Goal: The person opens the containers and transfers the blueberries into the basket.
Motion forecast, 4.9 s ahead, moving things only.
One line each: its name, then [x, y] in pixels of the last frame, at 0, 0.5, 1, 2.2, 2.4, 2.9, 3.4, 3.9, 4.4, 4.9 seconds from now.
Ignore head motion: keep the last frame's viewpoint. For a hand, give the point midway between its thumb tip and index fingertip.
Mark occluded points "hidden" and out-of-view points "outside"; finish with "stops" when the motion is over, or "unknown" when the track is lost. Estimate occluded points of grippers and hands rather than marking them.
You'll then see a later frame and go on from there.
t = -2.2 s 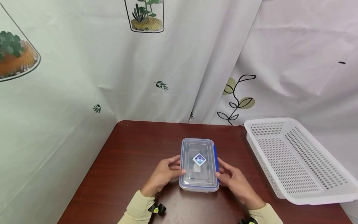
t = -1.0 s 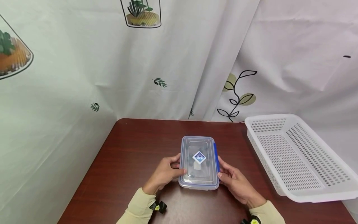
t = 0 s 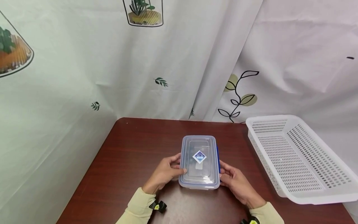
clear plastic lid with diamond label: [200, 161] [201, 162] [200, 162] [199, 159] [192, 157] [163, 158] [144, 163] [143, 168] stops
left hand: [182, 165] [182, 163] [182, 164] [178, 161] [171, 159] [143, 161] [124, 169] [123, 174] [124, 173] [146, 152]
right hand: [216, 170] [218, 169] [220, 164] [214, 163] [207, 161] [177, 162] [153, 170] [149, 175] [149, 175] [153, 165]

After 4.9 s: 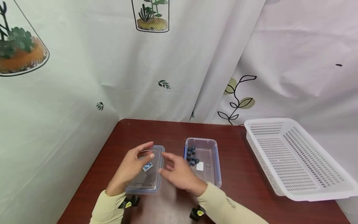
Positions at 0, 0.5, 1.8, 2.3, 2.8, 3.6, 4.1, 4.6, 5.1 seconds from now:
blueberry: [197, 161] hidden [196, 161] [195, 158] [196, 152] [245, 132] [284, 138] [264, 143] [264, 143]
left hand: [150, 151] [179, 159] [183, 166] [183, 165] [184, 165] stops
right hand: [157, 163] [193, 152] [192, 162] [192, 158] [194, 153] [244, 131] [284, 136] [278, 133] [241, 130]

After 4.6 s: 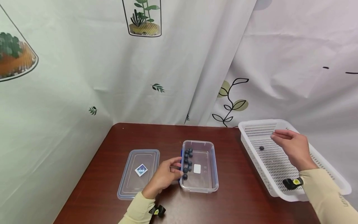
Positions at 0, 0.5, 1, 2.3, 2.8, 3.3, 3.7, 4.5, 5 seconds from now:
blueberry: [190, 169] [190, 169] [190, 169] [189, 170] [189, 166] [198, 153] [223, 141] [265, 140] hidden
right hand: [271, 134] [235, 132] [195, 147] [186, 171] [187, 168] [197, 153] [222, 141] [265, 137] [266, 138]

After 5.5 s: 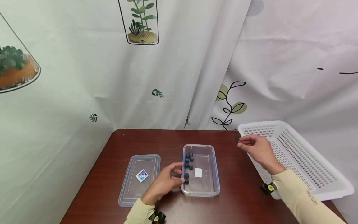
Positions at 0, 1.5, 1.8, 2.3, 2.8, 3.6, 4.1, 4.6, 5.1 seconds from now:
blueberry: [186, 182] [186, 182] [186, 182] [186, 183] [191, 170] [229, 140] [261, 141] [268, 143] [259, 145]
right hand: [238, 143] [185, 181] [184, 183] [183, 184] [188, 171] [228, 142] [260, 140] [268, 142] [262, 138]

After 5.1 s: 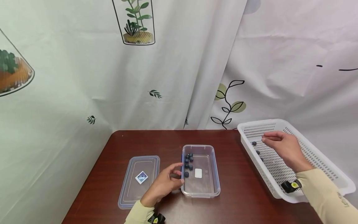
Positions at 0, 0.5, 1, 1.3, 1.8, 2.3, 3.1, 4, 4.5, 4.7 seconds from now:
blueberry: [191, 168] [191, 168] [191, 168] [191, 168] [191, 168] [187, 169] [189, 161] [232, 136] [262, 137] [263, 139]
right hand: [262, 137] [229, 138] [201, 150] [192, 158] [188, 166] [186, 170] [188, 164] [230, 137] [262, 134] [263, 137]

